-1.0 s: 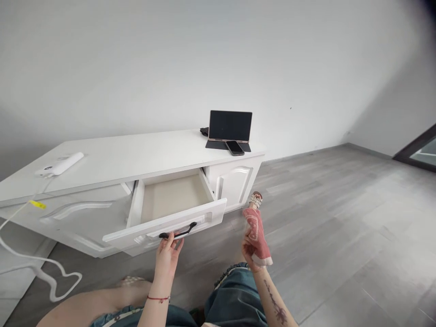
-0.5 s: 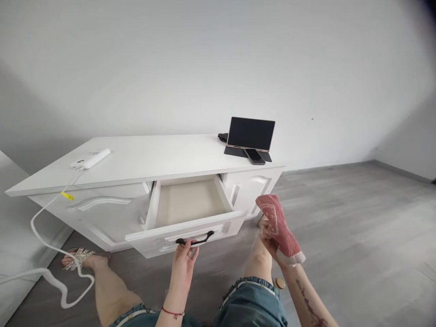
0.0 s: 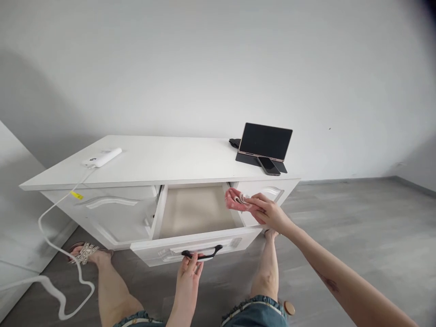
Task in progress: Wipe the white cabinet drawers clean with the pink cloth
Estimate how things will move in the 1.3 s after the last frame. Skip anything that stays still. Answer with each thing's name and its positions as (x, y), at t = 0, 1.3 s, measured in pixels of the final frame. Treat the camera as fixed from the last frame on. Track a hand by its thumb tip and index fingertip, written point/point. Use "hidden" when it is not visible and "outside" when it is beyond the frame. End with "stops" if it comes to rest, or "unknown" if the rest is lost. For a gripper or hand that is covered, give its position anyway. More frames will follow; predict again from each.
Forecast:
pink cloth: (238, 201) (207, 192)
right hand: (251, 206)/(243, 200) (215, 196)/(209, 190)

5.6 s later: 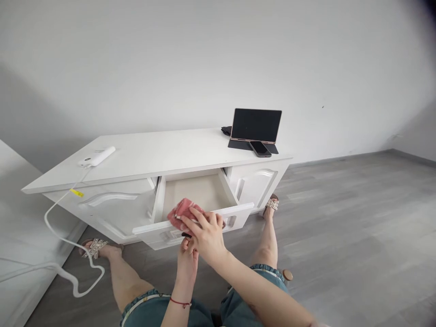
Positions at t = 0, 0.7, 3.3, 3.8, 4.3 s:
pink cloth: (184, 213) (240, 214) hidden hidden (217, 237)
left hand: (200, 229)/(196, 236) (196, 232)/(193, 238) (190, 239)/(185, 237) (189, 242)/(177, 241) (200, 234)/(196, 235)
right hand: (188, 231)/(180, 217) (242, 225)/(233, 220) unknown

